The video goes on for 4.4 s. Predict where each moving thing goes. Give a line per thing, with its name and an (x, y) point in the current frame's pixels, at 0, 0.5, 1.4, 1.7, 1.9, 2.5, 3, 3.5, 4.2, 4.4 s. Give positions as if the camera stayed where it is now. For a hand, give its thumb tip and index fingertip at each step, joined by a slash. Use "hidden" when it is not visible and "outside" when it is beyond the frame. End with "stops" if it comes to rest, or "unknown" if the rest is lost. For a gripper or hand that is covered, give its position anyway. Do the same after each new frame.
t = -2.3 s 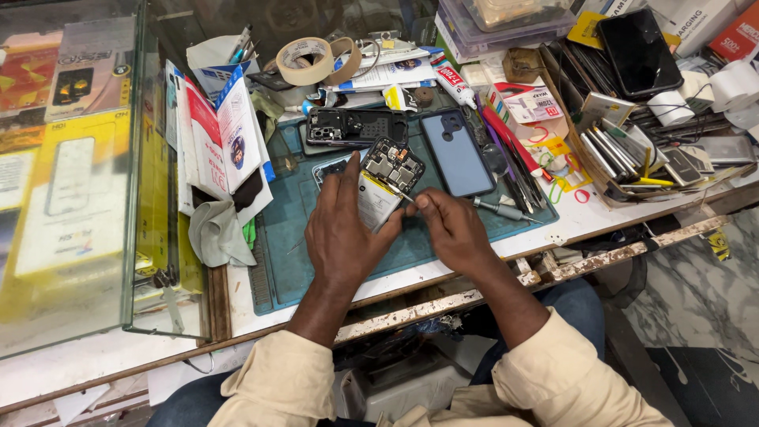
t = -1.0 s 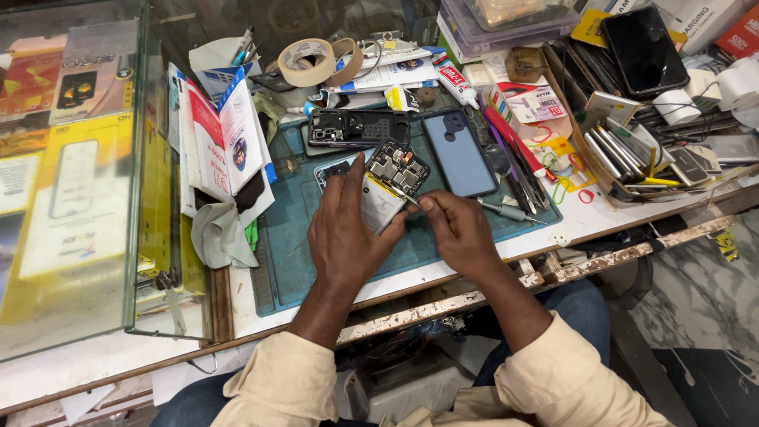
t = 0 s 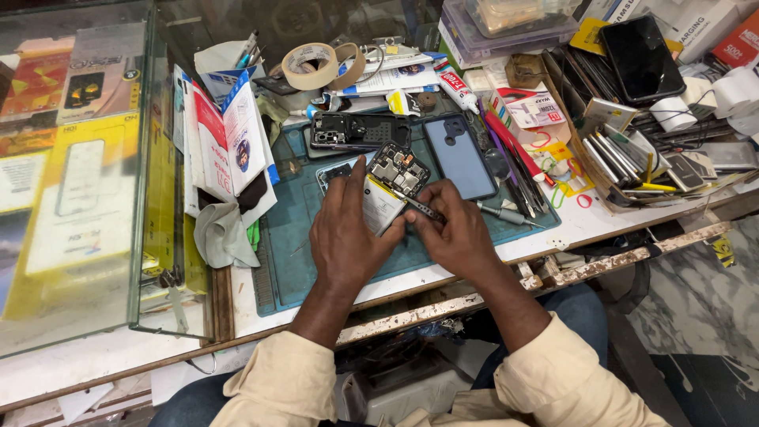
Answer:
right hand: (413, 213)/(425, 198) (417, 208)/(423, 204) (421, 214)/(424, 203) (424, 207)/(422, 200) (419, 205)/(422, 200) (423, 206)/(425, 207) (419, 209)/(423, 207) (416, 214)/(427, 202) (425, 203)/(421, 219) (417, 216)/(429, 209)

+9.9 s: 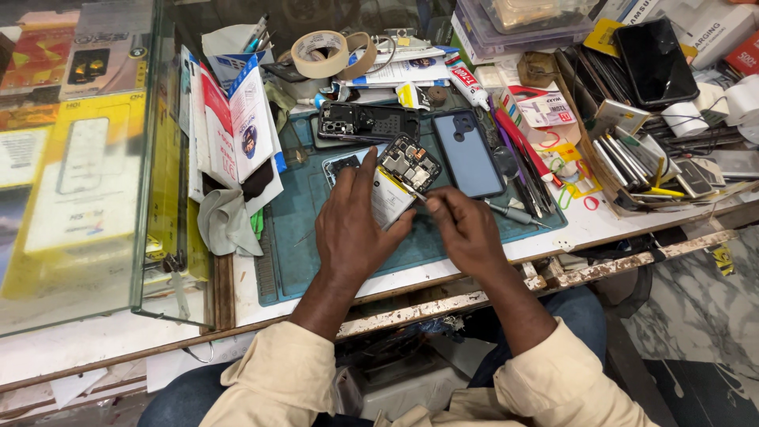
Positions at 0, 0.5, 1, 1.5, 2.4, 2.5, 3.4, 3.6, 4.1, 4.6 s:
right hand: (429, 199)/(428, 202) (432, 200)/(428, 211) (429, 204)/(434, 199) (422, 214)/(432, 201) (425, 209)/(433, 199) (424, 205)/(428, 196) (430, 205)/(435, 202) (430, 203)/(432, 201) (422, 210)/(427, 199) (434, 198)/(424, 207)

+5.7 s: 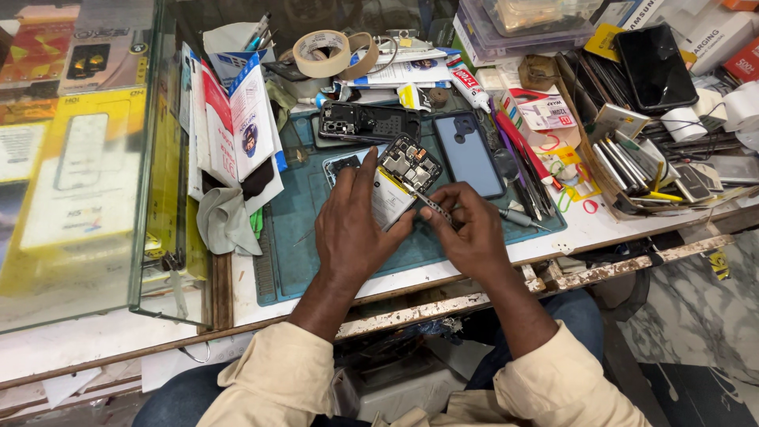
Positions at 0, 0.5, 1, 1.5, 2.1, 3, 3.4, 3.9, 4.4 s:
right hand: (427, 211)/(432, 199) (432, 197)/(423, 215) (430, 204)/(435, 200) (435, 198)/(428, 211) (434, 202)/(444, 195) (434, 200)/(430, 213) (428, 209)/(439, 196) (436, 202)/(426, 214) (426, 212)/(434, 202)

